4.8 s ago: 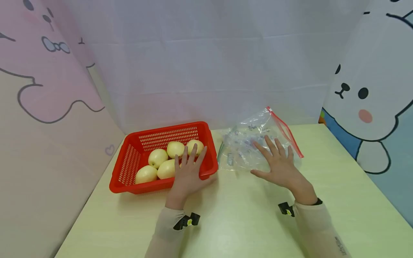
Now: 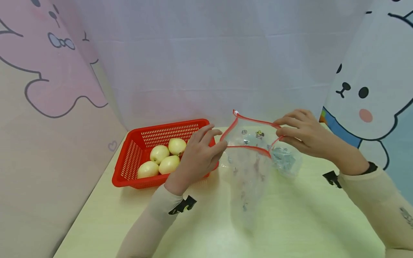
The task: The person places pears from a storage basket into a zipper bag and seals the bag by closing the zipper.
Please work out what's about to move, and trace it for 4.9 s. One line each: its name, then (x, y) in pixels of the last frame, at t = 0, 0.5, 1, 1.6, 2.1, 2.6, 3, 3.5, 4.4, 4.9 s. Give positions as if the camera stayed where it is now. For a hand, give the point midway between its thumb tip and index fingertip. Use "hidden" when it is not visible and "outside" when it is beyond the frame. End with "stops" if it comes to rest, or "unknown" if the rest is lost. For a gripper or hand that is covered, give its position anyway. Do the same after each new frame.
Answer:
clear bag with red zipper: (248, 168) (250, 169) (264, 167) (260, 174) (254, 175) stops
left hand: (222, 147) (216, 149) (231, 160) (227, 177) (221, 178) (212, 168) (181, 145) (163, 139) (160, 147) (163, 152)
right hand: (279, 140) (290, 141) (293, 146) (271, 157) (266, 160) (262, 159) (264, 159) (263, 160) (263, 161) (259, 160)

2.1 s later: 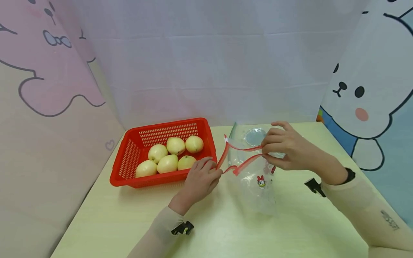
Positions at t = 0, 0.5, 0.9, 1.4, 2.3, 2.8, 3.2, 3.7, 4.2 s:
pale yellow pear: (157, 153) (157, 153) (157, 153) (157, 153) (157, 153) (159, 153) (160, 153) (158, 151) (159, 139)
left hand: (220, 177) (210, 168) (179, 144) (162, 139) (159, 146) (161, 152) (163, 153) (162, 151) (161, 137)

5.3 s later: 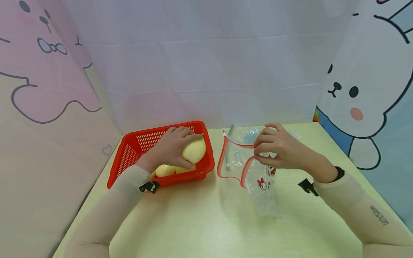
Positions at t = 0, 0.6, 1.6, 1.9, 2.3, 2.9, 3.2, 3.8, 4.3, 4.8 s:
pale yellow pear: (193, 149) (215, 163) (226, 164) (230, 165) (229, 171) (230, 173) (238, 175) (273, 187) stops
left hand: (197, 152) (217, 164) (230, 164) (233, 165) (231, 172) (229, 173) (228, 174) (226, 173) (222, 173) (212, 162)
right hand: (256, 159) (256, 161) (253, 167) (251, 166) (254, 163) stops

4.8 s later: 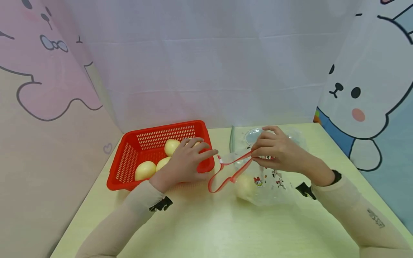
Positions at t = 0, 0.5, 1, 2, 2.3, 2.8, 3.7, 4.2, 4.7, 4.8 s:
pale yellow pear: (172, 148) (172, 148) (172, 148) (172, 148) (176, 149) (176, 148) (176, 139) (178, 134) (191, 145) (192, 148)
left hand: (211, 162) (190, 139) (176, 132) (174, 144) (177, 147) (178, 148) (176, 138) (179, 134) (190, 144) (193, 147)

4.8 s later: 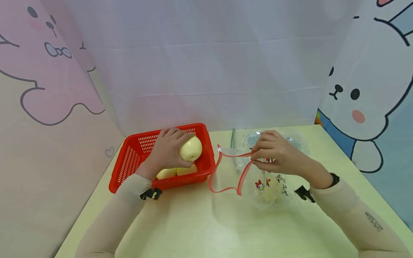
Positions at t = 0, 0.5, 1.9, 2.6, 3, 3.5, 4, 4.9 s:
pale yellow pear: (190, 148) (207, 166) (224, 180) (250, 191) stops
left hand: (193, 149) (211, 168) (226, 182) (222, 182) (223, 182) (217, 171) (201, 146) (192, 140)

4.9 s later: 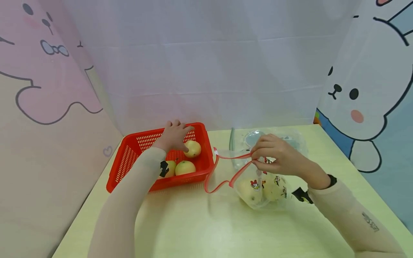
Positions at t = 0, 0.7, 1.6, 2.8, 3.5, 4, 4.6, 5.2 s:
pale yellow pear: (192, 149) (192, 149) (190, 150) (188, 136) (196, 147) (203, 160) (217, 174) (222, 181)
left hand: (190, 139) (189, 148) (193, 150) (190, 135) (198, 148) (205, 160) (222, 177) (225, 181)

